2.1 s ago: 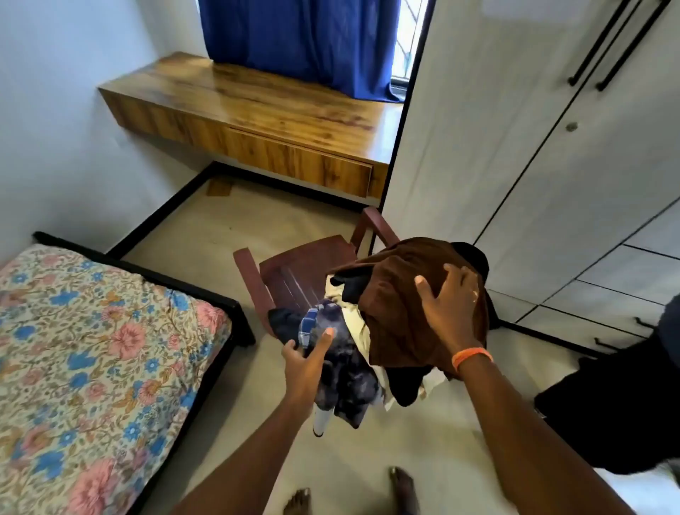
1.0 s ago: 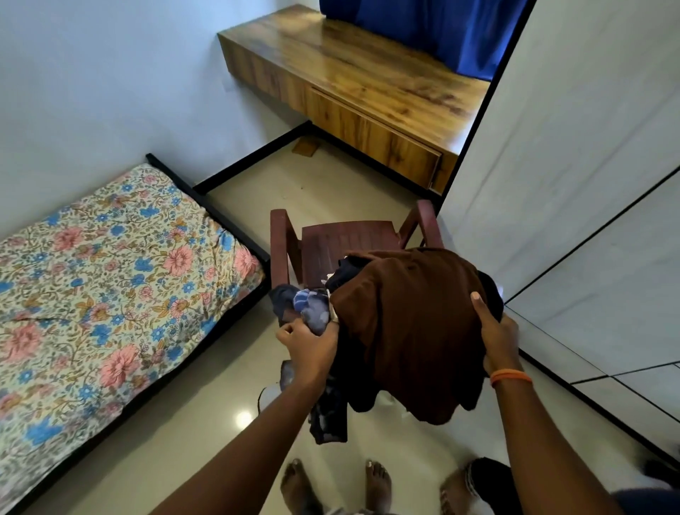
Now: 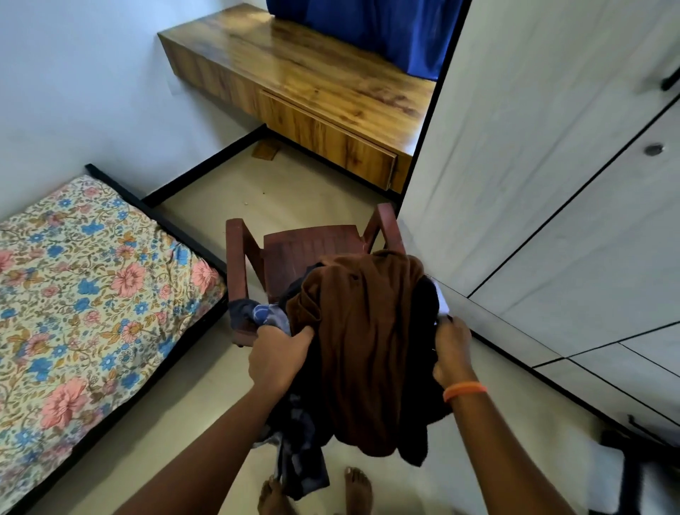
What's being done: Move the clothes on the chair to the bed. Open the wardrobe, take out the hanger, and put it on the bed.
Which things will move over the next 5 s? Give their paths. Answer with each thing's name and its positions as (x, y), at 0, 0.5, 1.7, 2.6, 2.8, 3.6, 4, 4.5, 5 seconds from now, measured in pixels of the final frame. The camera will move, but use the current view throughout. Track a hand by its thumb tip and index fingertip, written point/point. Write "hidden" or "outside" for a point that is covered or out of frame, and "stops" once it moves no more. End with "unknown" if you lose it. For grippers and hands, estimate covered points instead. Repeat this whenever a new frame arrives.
pile of mixed clothes: (351, 366) (357, 364) (356, 367) (63, 353) outside outside outside outside outside
brown polo shirt: (359, 345) (363, 342) (354, 356) (35, 341) outside outside outside outside outside
left hand: (311, 325)/(285, 339) (313, 327)/(286, 339) (352, 305)/(310, 315) outside outside outside outside outside outside
right hand: (438, 316)/(425, 316) (452, 312)/(448, 328) (382, 295)/(395, 295) outside outside outside outside outside outside

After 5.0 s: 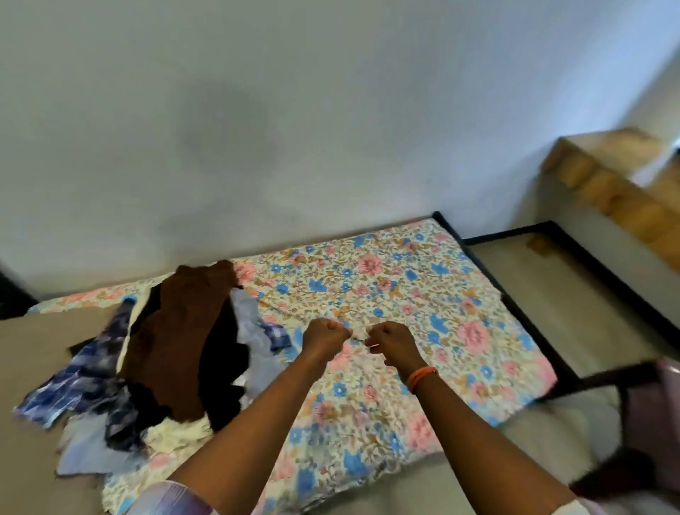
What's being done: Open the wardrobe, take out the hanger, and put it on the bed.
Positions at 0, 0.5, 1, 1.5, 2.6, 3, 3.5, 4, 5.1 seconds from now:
left hand: (352, 331)/(346, 337) outside outside outside unknown
right hand: (372, 330)/(370, 340) outside outside outside unknown

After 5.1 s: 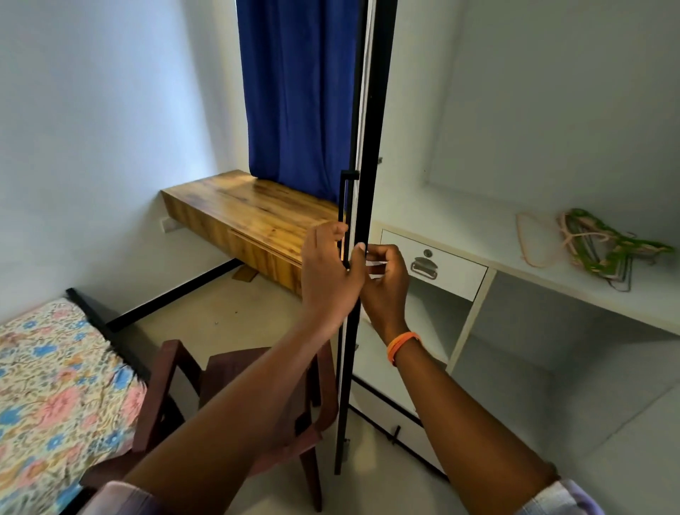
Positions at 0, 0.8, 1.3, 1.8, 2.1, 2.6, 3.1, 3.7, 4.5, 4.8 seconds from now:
left white wardrobe door with paper notice: (359, 228) (353, 212) stops
bunch of hangers: (600, 247) (600, 247) (600, 247) (592, 242) (603, 243) (599, 246) (578, 225) (503, 209) (452, 255) (353, 282)
green plastic hanger: (603, 242) (603, 242) (603, 242) (598, 247) (607, 252) (602, 253) (577, 232) (499, 214) (453, 255) (350, 288)
peach plastic hanger: (544, 240) (544, 240) (549, 228) (585, 235) (603, 238) (596, 238) (575, 220) (500, 205) (449, 259) (347, 289)
left hand: (359, 242)/(345, 226) (525, 253)/(518, 247) (545, 237)/(537, 246) (592, 239)/(567, 236) (593, 243)/(588, 244) (597, 247)/(587, 244) (581, 239)/(577, 240) (507, 218)/(506, 221) (448, 314)/(441, 319) (363, 346)/(359, 350)
right hand: (357, 252)/(365, 255) (563, 235)/(570, 249) (576, 228)/(578, 232) (608, 232)/(649, 246) (606, 249)/(629, 258) (629, 252)/(632, 257) (609, 238)/(617, 239) (526, 232)/(526, 235) (444, 314)/(442, 314) (382, 333)/(381, 336)

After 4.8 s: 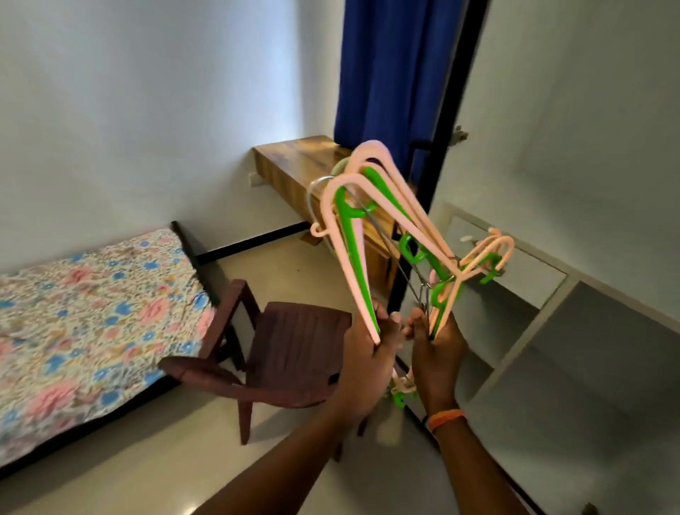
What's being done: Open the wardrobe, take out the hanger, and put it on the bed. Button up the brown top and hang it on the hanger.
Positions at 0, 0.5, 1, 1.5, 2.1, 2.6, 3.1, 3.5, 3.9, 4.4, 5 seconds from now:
bunch of hangers: (398, 255) (141, 279) outside outside (80, 267) (128, 261) (138, 265) stops
green plastic hanger: (395, 260) (144, 284) outside (2, 260) (84, 270) (132, 262) (142, 267) stops
peach plastic hanger: (391, 260) (151, 285) (6, 280) (1, 262) (84, 271) (128, 263) (136, 267) (115, 272) stops
left hand: (393, 316)/(388, 318) (143, 313)/(146, 313) outside outside (62, 264)/(63, 269) (97, 293)/(92, 289) (92, 304)/(92, 288) (57, 312)/(55, 308) outside outside outside
right hand: (418, 310)/(417, 313) (197, 304)/(205, 295) (36, 284)/(38, 281) outside/(7, 250) (81, 262)/(86, 265) (131, 258)/(133, 260) (139, 262)/(154, 252) (99, 271)/(107, 261) outside outside outside

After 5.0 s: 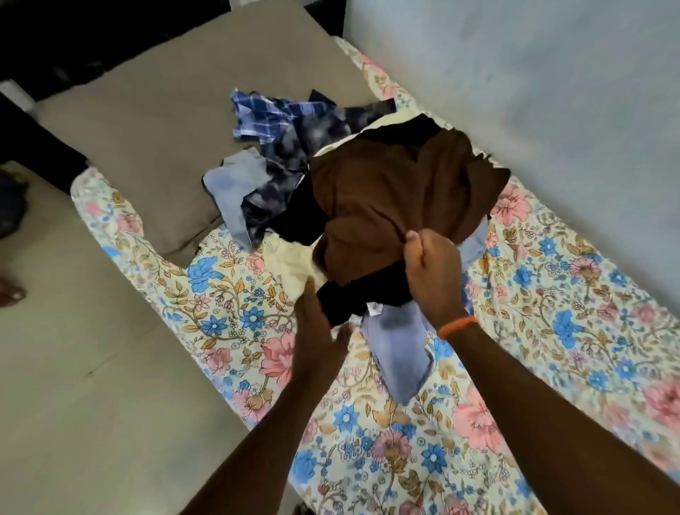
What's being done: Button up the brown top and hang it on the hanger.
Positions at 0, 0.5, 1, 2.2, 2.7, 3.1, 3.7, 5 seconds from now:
brown polo shirt: (404, 202) (544, 350) hidden (569, 482) (521, 438) (515, 427) stops
left hand: (359, 318)/(316, 277) (548, 376)/(550, 355) unknown
right hand: (416, 232)/(417, 260) outside unknown

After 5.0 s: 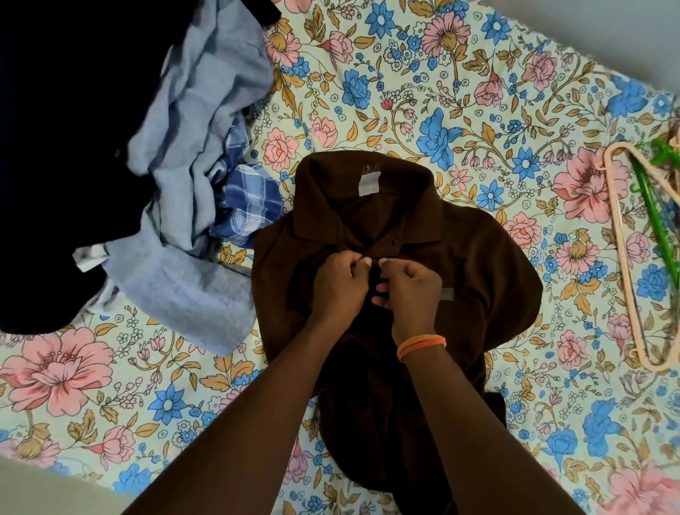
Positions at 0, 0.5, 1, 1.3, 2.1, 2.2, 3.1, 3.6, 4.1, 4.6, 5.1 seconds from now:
brown polo shirt: (385, 313) (402, 314) (402, 314) (402, 314) (402, 314) (402, 314) (402, 314) (402, 314) (402, 314) (402, 314) (391, 315)
green plastic hanger: (659, 228) (659, 228) (659, 228) (676, 241) outside outside (449, 217) (413, 239) (483, 251) (424, 199) (500, 128)
peach plastic hanger: (646, 255) (646, 255) (646, 255) (646, 255) (646, 255) (646, 255) (646, 255) (581, 267) outside outside outside
left hand: (364, 256)/(365, 265) (396, 275)/(400, 275) (480, 306)/(480, 295) (472, 306)/(478, 300) (477, 310)/(483, 295) (481, 314)/(487, 288) (451, 264)/(474, 285) (418, 277)/(434, 295) (486, 282)/(498, 302) (385, 238)/(385, 254) (324, 181)/(305, 221)
right hand: (387, 263)/(380, 265) (462, 256)/(458, 260) outside outside outside outside (563, 322)/(550, 321) (587, 306)/(580, 311) outside (514, 224)/(551, 191) (558, 108)/(540, 153)

